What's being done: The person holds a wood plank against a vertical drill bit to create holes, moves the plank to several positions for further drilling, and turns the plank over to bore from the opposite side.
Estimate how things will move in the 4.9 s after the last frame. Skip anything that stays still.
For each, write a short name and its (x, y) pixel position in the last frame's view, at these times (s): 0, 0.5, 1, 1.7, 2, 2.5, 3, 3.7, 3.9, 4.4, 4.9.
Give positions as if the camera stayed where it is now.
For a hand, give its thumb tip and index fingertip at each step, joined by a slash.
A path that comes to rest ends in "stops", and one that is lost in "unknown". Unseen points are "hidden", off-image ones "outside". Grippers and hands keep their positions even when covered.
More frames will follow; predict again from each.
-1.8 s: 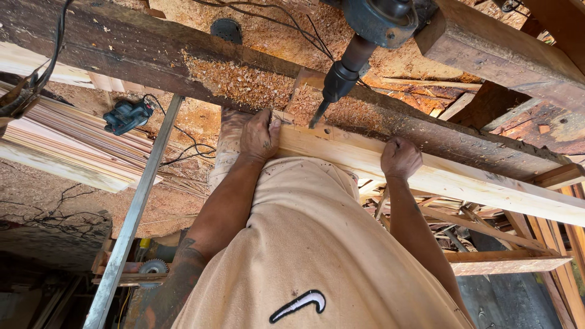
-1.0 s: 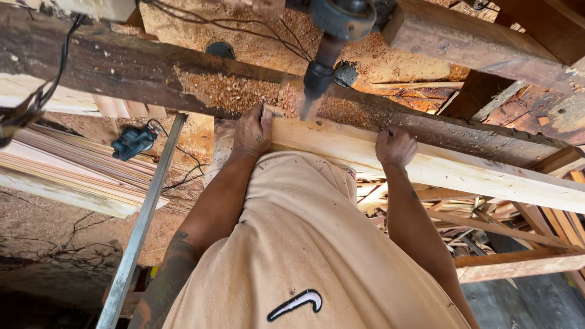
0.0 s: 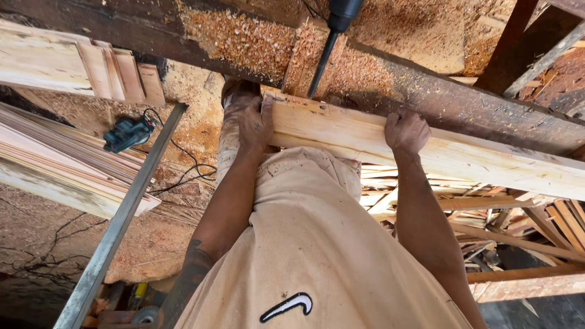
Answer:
long pale wooden plank: (428, 153) (430, 151) (435, 149) (442, 146) (446, 143) (450, 143) (455, 140) (449, 141) (434, 148) (418, 147) (419, 148)
left hand: (270, 94)/(258, 98) (267, 97)/(257, 99) (267, 101)/(257, 103) (268, 97)/(261, 96) (269, 94)/(263, 98) (271, 86)/(260, 91) (271, 77)/(263, 85) (277, 65)/(265, 70) (274, 73)/(262, 79) (265, 95)/(256, 104) (262, 90)/(253, 94)
right hand: (396, 115)/(395, 119) (394, 115)/(392, 122) (397, 118)/(395, 125) (398, 121)/(395, 128) (399, 122)/(396, 129) (403, 118)/(399, 123) (405, 114)/(403, 121) (410, 100)/(408, 108) (404, 108)/(404, 112) (390, 112)/(390, 116) (390, 112)/(388, 115)

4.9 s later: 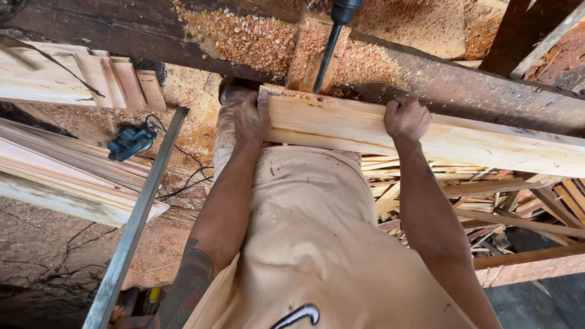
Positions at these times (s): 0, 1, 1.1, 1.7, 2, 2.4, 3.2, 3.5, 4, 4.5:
long pale wooden plank: (430, 139) (433, 134) (435, 136) (442, 134) (446, 130) (457, 129) (463, 121) (440, 129) (434, 139) (429, 135)
left hand: (265, 90)/(256, 95) (263, 95)/(254, 98) (264, 94)/(251, 98) (261, 92)/(255, 96) (264, 90)/(251, 90) (263, 82)/(255, 90) (267, 58)/(254, 62) (270, 59)/(257, 60) (263, 91)/(251, 93) (261, 96)/(256, 103)
right hand: (397, 103)/(395, 106) (396, 109)/(393, 113) (396, 108)/(393, 114) (393, 107)/(389, 112) (372, 95)/(370, 100) (376, 90)/(373, 97) (379, 78)/(376, 88) (379, 80)/(378, 87) (371, 101)/(369, 107) (366, 100)/(365, 101)

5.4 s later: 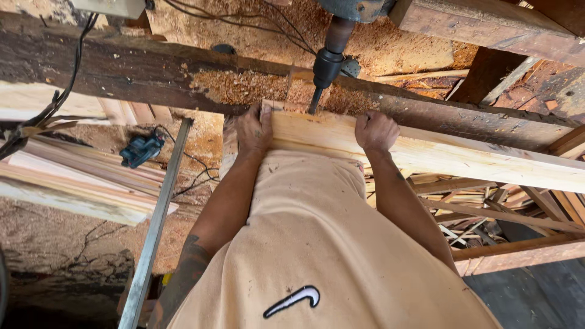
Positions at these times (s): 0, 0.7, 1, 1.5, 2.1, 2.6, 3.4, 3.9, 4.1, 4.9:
long pale wooden plank: (427, 153) (429, 165) (411, 155) (404, 158) (415, 153) (408, 157) (406, 158) (413, 159) (406, 160) (409, 161)
left hand: (268, 106)/(257, 104) (271, 96)/(259, 93) (277, 108)/(268, 104) (272, 127)/(267, 128) (278, 117)/(275, 119) (275, 116)/(271, 121) (277, 131)/(278, 131) (287, 117)/(283, 119) (285, 116)/(281, 117) (285, 134)/(275, 125)
right hand: (365, 118)/(364, 121) (365, 112)/(365, 118) (373, 118)/(372, 119) (362, 134)/(360, 139) (369, 130)/(368, 135) (375, 124)/(373, 130) (372, 137)/(369, 140) (376, 133)/(376, 139) (376, 132)/(376, 139) (376, 141)/(375, 145)

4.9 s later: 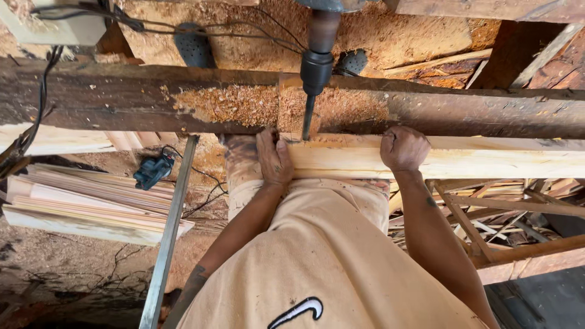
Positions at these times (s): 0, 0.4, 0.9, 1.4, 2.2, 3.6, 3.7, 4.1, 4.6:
long pale wooden plank: (435, 158) (428, 158) (424, 161) (405, 158) (409, 160) (401, 166) (400, 157) stops
left hand: (282, 140)/(270, 129) (281, 123)/(275, 119) (281, 137)/(274, 135) (244, 137)/(232, 131) (284, 140)/(277, 144) (283, 135)/(277, 129) (285, 133)/(277, 126) (239, 123)/(235, 119) (277, 128)/(267, 124)
right hand: (392, 136)/(391, 140) (398, 121)/(396, 129) (501, 170)/(479, 159) (483, 168)/(469, 163) (522, 169)/(505, 152) (513, 182)/(497, 159) (510, 184)/(493, 159) (489, 168)/(471, 153) (507, 173)/(489, 150)

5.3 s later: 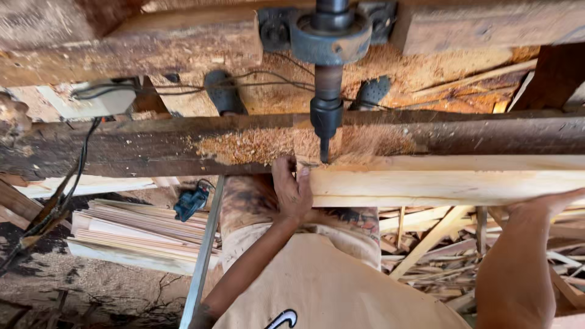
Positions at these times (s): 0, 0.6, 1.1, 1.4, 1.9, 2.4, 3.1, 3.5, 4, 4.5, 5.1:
long pale wooden plank: (442, 181) (423, 181) (423, 194) (393, 196) (331, 186) (299, 187) (306, 234) (313, 176) (335, 178) (297, 162) (193, 143)
left hand: (304, 168)/(294, 163) (265, 177)/(266, 171) (264, 189)/(264, 186) (227, 185)/(226, 187) (256, 213)/(243, 203) (217, 224)/(227, 200) (320, 270)/(321, 265) outside (353, 323)/(355, 319) (235, 206)/(239, 177) (206, 169)/(207, 154)
right hand: (495, 186)/(530, 174) (548, 191)/(523, 175) (525, 197)/(500, 172) (493, 203)/(473, 170) (581, 196)/(549, 177) unknown

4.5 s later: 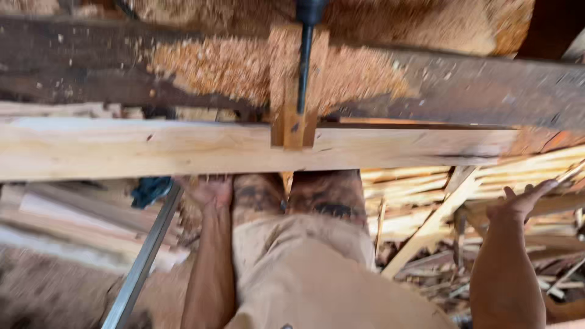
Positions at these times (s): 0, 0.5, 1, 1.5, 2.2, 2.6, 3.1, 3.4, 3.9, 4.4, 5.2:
long pale wooden plank: (256, 149) (141, 116) (208, 140) (224, 153) (238, 206) (188, 174) (195, 165) (191, 167) (147, 156) (156, 153) (146, 150)
left hand: (169, 182)/(187, 160) (148, 144)/(159, 139) (173, 143)/(168, 142) (186, 174)/(185, 170) (193, 223)/(208, 207) (4, 209)/(49, 171) (90, 180)/(114, 161) (105, 171)/(136, 165) (210, 120)/(203, 122) (247, 116)/(226, 136) (239, 110)/(220, 127)
right hand: (546, 179)/(525, 176) (488, 113)/(477, 114) (431, 134)/(430, 135) (361, 142)/(349, 138) (390, 219)/(378, 202) (364, 236)/(363, 227) (466, 128)/(453, 126) (421, 147)/(411, 151) (374, 135)/(364, 142) (388, 133)/(379, 141) (384, 133)/(377, 141)

